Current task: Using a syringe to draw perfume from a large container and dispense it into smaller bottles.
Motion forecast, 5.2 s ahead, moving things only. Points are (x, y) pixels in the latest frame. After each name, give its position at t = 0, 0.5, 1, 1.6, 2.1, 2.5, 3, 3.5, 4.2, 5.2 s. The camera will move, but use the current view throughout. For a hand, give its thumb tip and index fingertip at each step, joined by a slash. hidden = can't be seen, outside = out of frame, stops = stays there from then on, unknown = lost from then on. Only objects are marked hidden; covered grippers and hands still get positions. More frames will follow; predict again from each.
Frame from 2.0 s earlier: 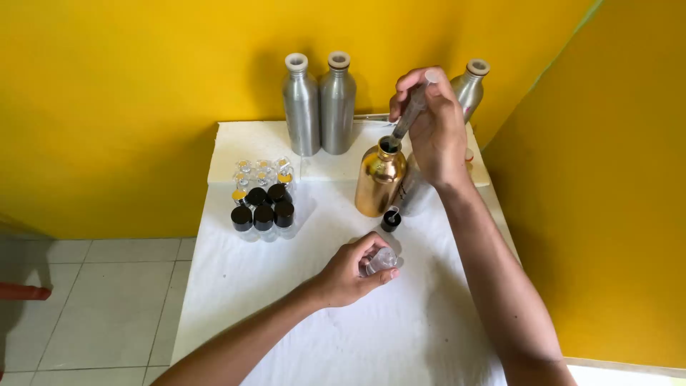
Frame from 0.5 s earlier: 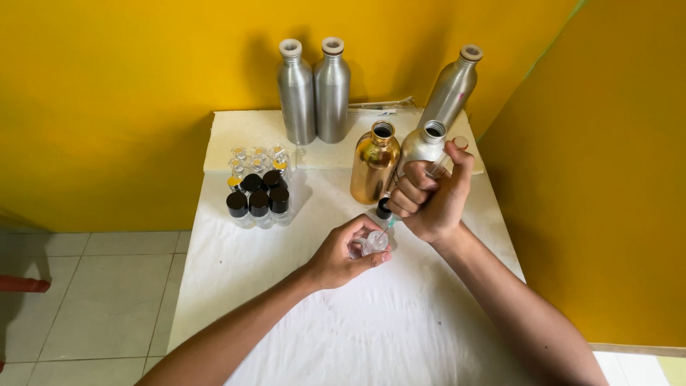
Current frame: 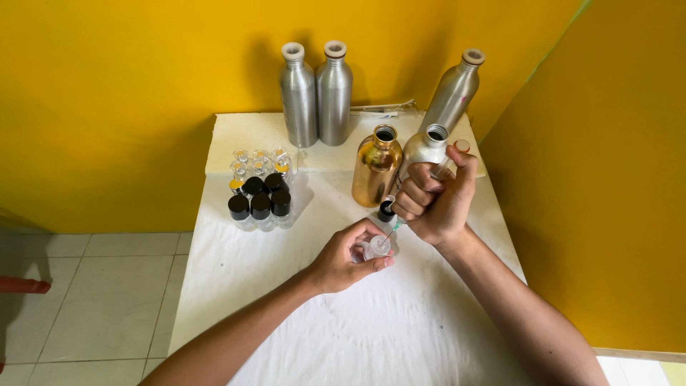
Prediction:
clear plastic syringe: (421, 193) (419, 190) (417, 192) (413, 193) (414, 190) (413, 190) (412, 190) (416, 190) (489, 102) (424, 89)
right hand: (456, 147)/(445, 187) (454, 153)/(437, 190) (461, 151)/(438, 187) (445, 160)/(429, 183) (448, 154)/(430, 181) (441, 152)/(422, 182) (445, 151)/(423, 183) (454, 153)/(430, 185) (571, 70)/(516, 112) (474, 45)/(439, 92)

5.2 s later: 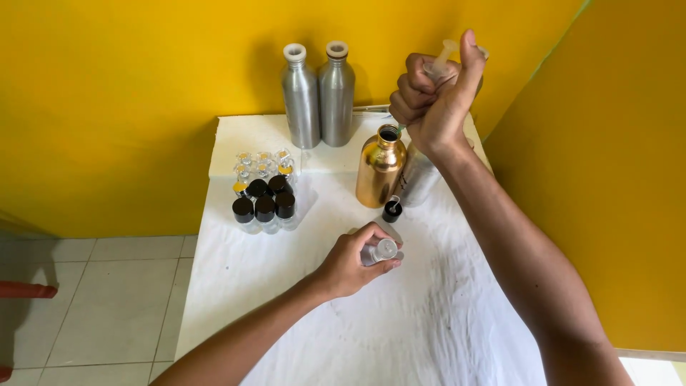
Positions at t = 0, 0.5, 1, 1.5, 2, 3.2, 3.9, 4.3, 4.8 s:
clear plastic syringe: (426, 88) (445, 90) (495, 81) (382, 220) (372, 223) (384, 221) stops
black spray cap with tube: (392, 211) (392, 211) (392, 211) (392, 211) (392, 211) (421, 222) (430, 245) (431, 251) (419, 254)
left hand: (397, 267)/(387, 249) (397, 269)/(387, 251) (396, 270)/(386, 252) (396, 270)/(390, 247) (396, 271)/(390, 249) (396, 271)/(387, 250) (395, 269)/(386, 247) (397, 275)/(398, 246) (389, 252)/(398, 248)
right hand: (476, 44)/(441, 91) (510, 63)/(458, 100) (524, 70)/(487, 75) (393, 230)/(390, 233) (388, 235)/(387, 226) (411, 227)/(403, 210) (417, 248)/(426, 255) (419, 255)/(433, 263) (404, 254)/(421, 262)

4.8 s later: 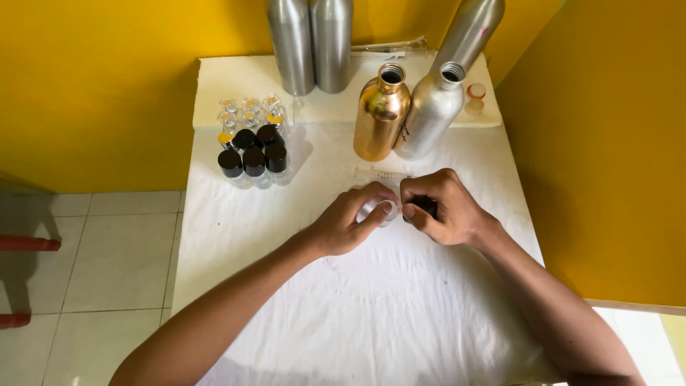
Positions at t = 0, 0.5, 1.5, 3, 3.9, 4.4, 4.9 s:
black spray cap with tube: (421, 207) (421, 210) (422, 212) (394, 209) (390, 205) stops
left hand: (388, 208)/(398, 204) (391, 211)/(397, 207) (393, 215)/(399, 207) (393, 220)/(393, 211) (395, 226)/(384, 216) (393, 224)/(394, 205) (393, 224)/(399, 203)
right hand: (404, 209)/(422, 218) (409, 204)/(425, 220) (427, 194)/(424, 218) (389, 190)/(395, 191) (372, 209)/(389, 195) unknown

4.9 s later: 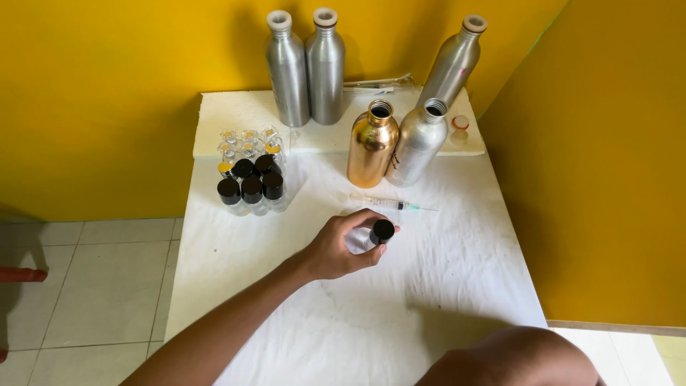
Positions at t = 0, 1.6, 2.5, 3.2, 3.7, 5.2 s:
small clear glass bottle: (362, 238) (364, 239) (370, 242) (369, 241) (369, 242) (375, 247)
left hand: (385, 249)/(391, 228) (376, 251)/(390, 237) (375, 257)/(379, 236) (375, 257)/(377, 238) (376, 260)/(376, 239) (381, 267)/(377, 237)

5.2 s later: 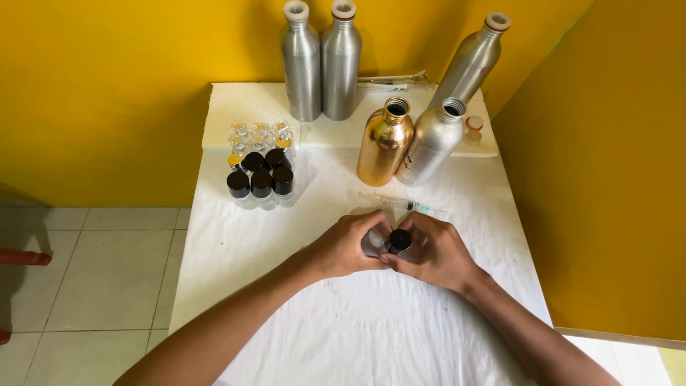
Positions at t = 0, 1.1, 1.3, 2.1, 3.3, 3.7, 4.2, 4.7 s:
small clear glass bottle: (386, 246) (453, 163) stops
black spray cap with tube: (399, 240) (464, 146) stops
small clear glass bottle: (284, 196) (284, 196) (284, 196) (284, 196) (284, 196) (287, 198) (295, 206) (346, 235)
black spray cap with tube: (282, 179) (282, 179) (282, 179) (282, 179) (282, 179) (284, 180) (294, 187) (348, 218)
left hand: (390, 265)/(387, 235) (397, 256)/(393, 216) (397, 256)/(394, 217) (330, 177)/(312, 160) (294, 195)/(268, 175) (297, 195)/(270, 176) (304, 200)/(280, 184) (353, 230)/(338, 211)
right hand: (385, 257)/(406, 241) (451, 171)/(466, 164) (447, 171)/(462, 164) (443, 193)/(467, 212) stops

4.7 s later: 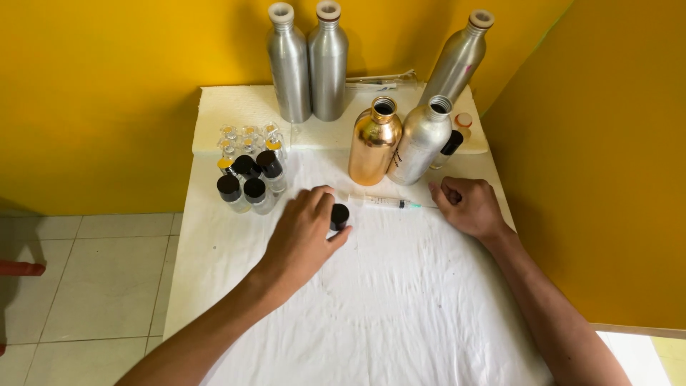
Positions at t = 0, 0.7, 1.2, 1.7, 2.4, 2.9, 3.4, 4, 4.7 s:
clear plastic syringe: (382, 202) (382, 202) (382, 202) (382, 202) (382, 202) (389, 219) (462, 192) (532, 59) (466, 68)
small clear glass bottle: (337, 233) (363, 235) (365, 242) (366, 243) (367, 243) (363, 235) (353, 213) (363, 236) (357, 231)
black spray cap with tube: (339, 216) (381, 225) (420, 204) (401, 189) (388, 185) stops
left hand: (345, 228)/(330, 209) (382, 244)/(373, 218) (377, 257)/(373, 233) (376, 257)/(374, 235) (376, 256)/(376, 235) (380, 248)/(378, 224) (362, 219)/(370, 203) (367, 237)/(383, 235) (358, 215)/(375, 236)
right hand: (434, 185)/(457, 208) (392, 233)/(393, 200) (409, 211)/(425, 196) (400, 198)/(406, 194) (400, 203)/(402, 185) (385, 222)/(389, 213) (464, 198)/(468, 152) (539, 61)/(567, 22) (493, 58)/(464, 49)

